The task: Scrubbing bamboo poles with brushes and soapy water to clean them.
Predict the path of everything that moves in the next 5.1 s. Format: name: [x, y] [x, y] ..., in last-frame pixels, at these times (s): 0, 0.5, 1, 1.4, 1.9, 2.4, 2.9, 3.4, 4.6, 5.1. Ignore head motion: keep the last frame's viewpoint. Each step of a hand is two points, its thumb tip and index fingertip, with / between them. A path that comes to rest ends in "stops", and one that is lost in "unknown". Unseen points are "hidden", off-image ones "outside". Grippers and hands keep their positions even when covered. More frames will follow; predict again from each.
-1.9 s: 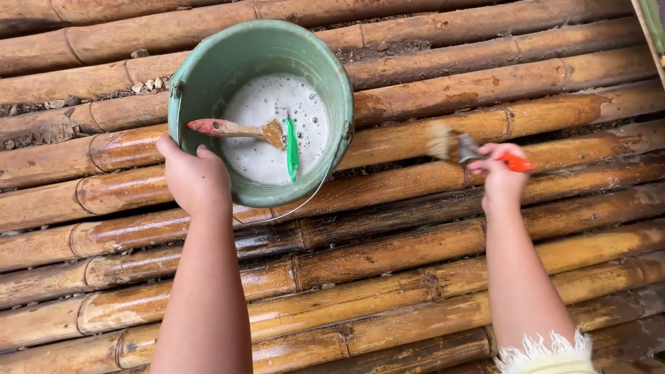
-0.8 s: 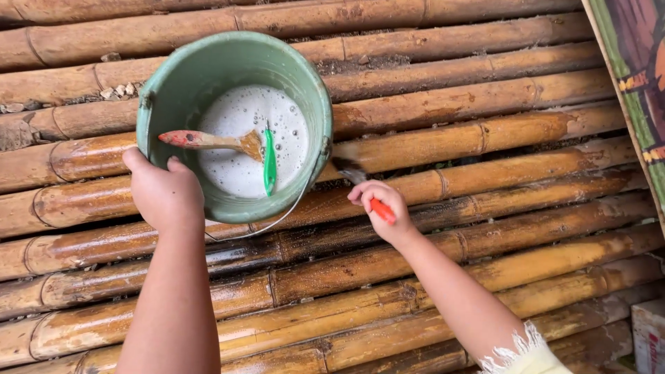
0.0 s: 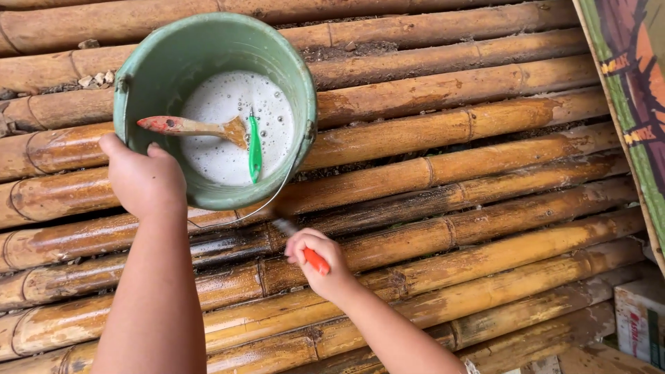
green plastic bucket with wire handle: [215, 111] [211, 108] [245, 148] [283, 187] [285, 220] [343, 216] [346, 215] [384, 222] [411, 211] [423, 218]
paintbrush with orange handle: [297, 241] [559, 201] [385, 273] [570, 257] [536, 286] [450, 338] [559, 299] [522, 311] [581, 309] [510, 341]
left hand: [145, 151]/[127, 144] [148, 149]/[130, 142] [211, 219]/[182, 189] [254, 251]/[215, 227] [265, 288]/[210, 281] [312, 266]/[266, 249] [314, 270]/[284, 240] [339, 258]/[322, 221] [411, 307]/[412, 307] [398, 302]/[410, 315]
right hand: [297, 251]/[302, 265] [559, 206]/[556, 204] [385, 277]/[391, 279] [560, 273]/[554, 264] [533, 290]/[530, 280] [448, 373]/outside [543, 318]/[558, 342] [529, 336]/[531, 347] [586, 325]/[593, 339] [509, 368]/outside

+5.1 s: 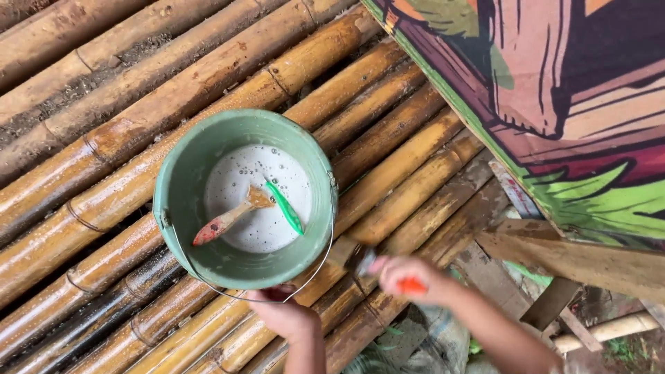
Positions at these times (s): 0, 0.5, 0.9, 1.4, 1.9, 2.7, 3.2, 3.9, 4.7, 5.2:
green plastic bucket with wire handle: [245, 198] [240, 197] [238, 197] [268, 186] [302, 183] [311, 174] [300, 169] [320, 152] [308, 158] [307, 159]
paintbrush with orange handle: [376, 267] [372, 262] [428, 184] [422, 194] [434, 195] [444, 205] [390, 271] [441, 212] [407, 247] [407, 261]
left hand: [258, 288]/[274, 294] [209, 259]/[172, 242] [208, 263]/[169, 243] [241, 254]/[211, 217] [261, 237]/[239, 196] [280, 215]/[258, 182] [284, 227]/[241, 204] [377, 229]/[342, 212] [332, 245]/[322, 229] [331, 246]/[321, 227]
right hand: [382, 293]/[399, 296] [366, 285]/[387, 292] [444, 187]/[442, 198] [431, 206]/[421, 212] [446, 210]/[460, 224] [452, 202]/[450, 196] [389, 294]/[398, 292] [442, 234]/[442, 232] [413, 269]/[423, 271] [413, 280]/[407, 284]

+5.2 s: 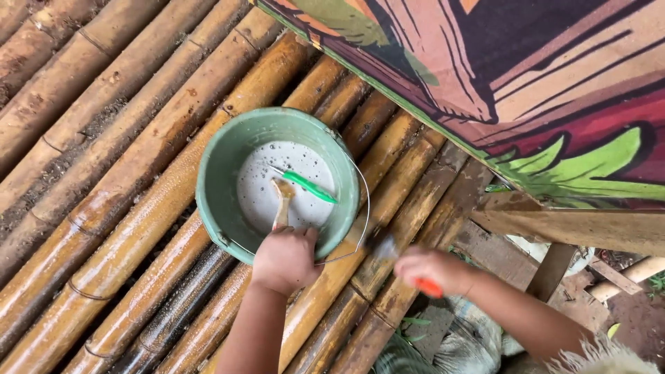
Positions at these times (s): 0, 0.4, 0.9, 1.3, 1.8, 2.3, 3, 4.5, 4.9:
paintbrush with orange handle: [400, 261] [415, 252] [431, 200] [424, 199] [423, 179] [292, 189] [464, 187] [432, 185] [420, 195]
right hand: [410, 279]/[405, 284] [421, 274]/[430, 283] [439, 217]/[438, 231] [436, 207]/[432, 223] [422, 197]/[422, 199] [288, 190]/[284, 183] [460, 194]/[460, 191] [426, 195]/[428, 204] [415, 210]/[417, 220]

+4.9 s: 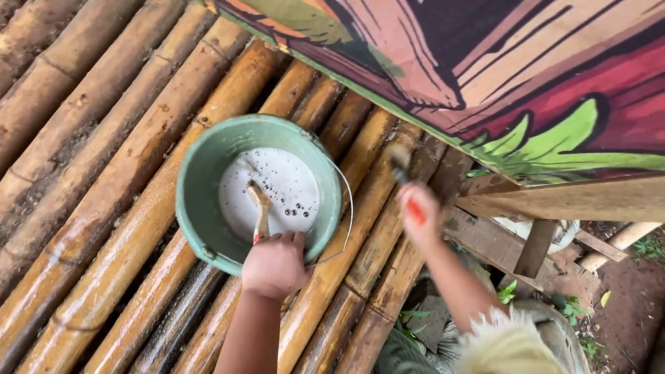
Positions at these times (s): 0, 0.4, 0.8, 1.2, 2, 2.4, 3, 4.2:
paintbrush with orange handle: [405, 185] [411, 161] [406, 152] [410, 153] [414, 145] [408, 157] [402, 211] [376, 198]
right hand: [402, 200]/[405, 210] [407, 185]/[410, 189] [406, 176]/[404, 171] [413, 176]/[411, 171] [419, 170]/[416, 168] [404, 180]/[406, 178] [401, 230]/[400, 229] [368, 221]/[372, 228]

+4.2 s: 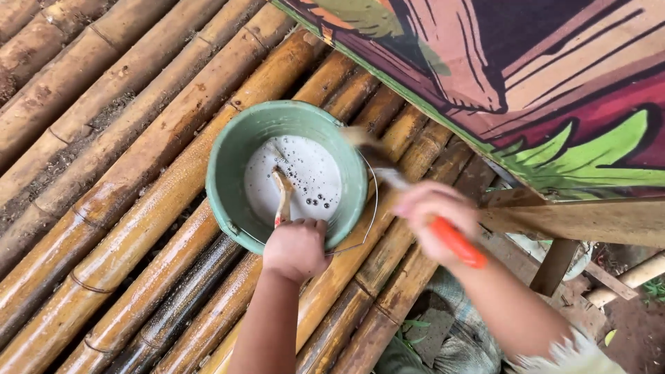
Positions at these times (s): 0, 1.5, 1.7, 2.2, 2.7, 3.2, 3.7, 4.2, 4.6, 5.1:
green plastic bucket with wire handle: [287, 179] [283, 180] [284, 179] [291, 169] [297, 169] [301, 165] [297, 163] stops
paintbrush with orange handle: [412, 195] [430, 214] [450, 181] [451, 200] [442, 221] [423, 243] [368, 172] [470, 194] [451, 195] [424, 235]
left hand: [329, 254]/[316, 236] [328, 255]/[315, 236] [329, 255]/[315, 238] [342, 233]/[334, 225] [365, 220]/[355, 209] [366, 214]/[356, 203] [358, 213]/[352, 209] [366, 208]/[351, 207] stops
right hand: [401, 217]/[404, 225] [432, 238]/[429, 244] [450, 206]/[451, 206] [446, 219]/[446, 220] [432, 243]/[437, 232] [418, 269]/[424, 272] [369, 180]/[362, 177] [481, 198]/[477, 195] [443, 208]/[449, 191] [426, 256]/[423, 255]

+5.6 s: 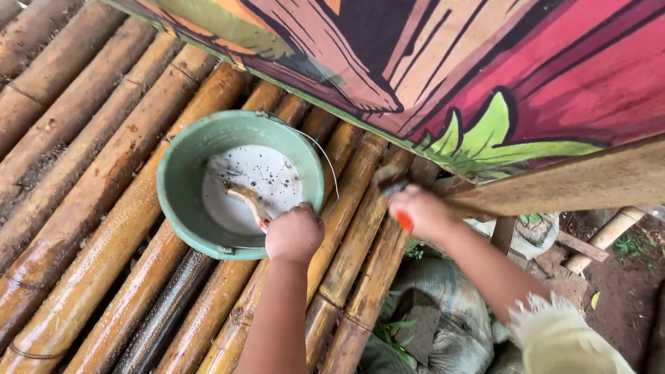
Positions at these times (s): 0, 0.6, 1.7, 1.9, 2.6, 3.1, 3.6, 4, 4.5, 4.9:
paintbrush with orange handle: [396, 196] [390, 182] [379, 231] [388, 200] [379, 154] [363, 154] [289, 169] [307, 164] [387, 162] [395, 157]
left hand: [321, 223]/[303, 223] [318, 223]/[302, 223] [321, 223]/[302, 223] [321, 223]/[302, 222] [321, 226]/[302, 225] [325, 227]/[305, 223] [323, 234]/[305, 221] [228, 214]/[218, 197] [230, 217]/[223, 202] [228, 217]/[224, 204]
right hand: [405, 217]/[403, 218] [396, 207]/[394, 206] [398, 252]/[402, 253] [396, 215]/[395, 218] [381, 164]/[377, 162] [364, 170]/[365, 170] [288, 177]/[286, 179] [315, 164]/[314, 155] [402, 166]/[401, 165] [407, 157]/[413, 151]

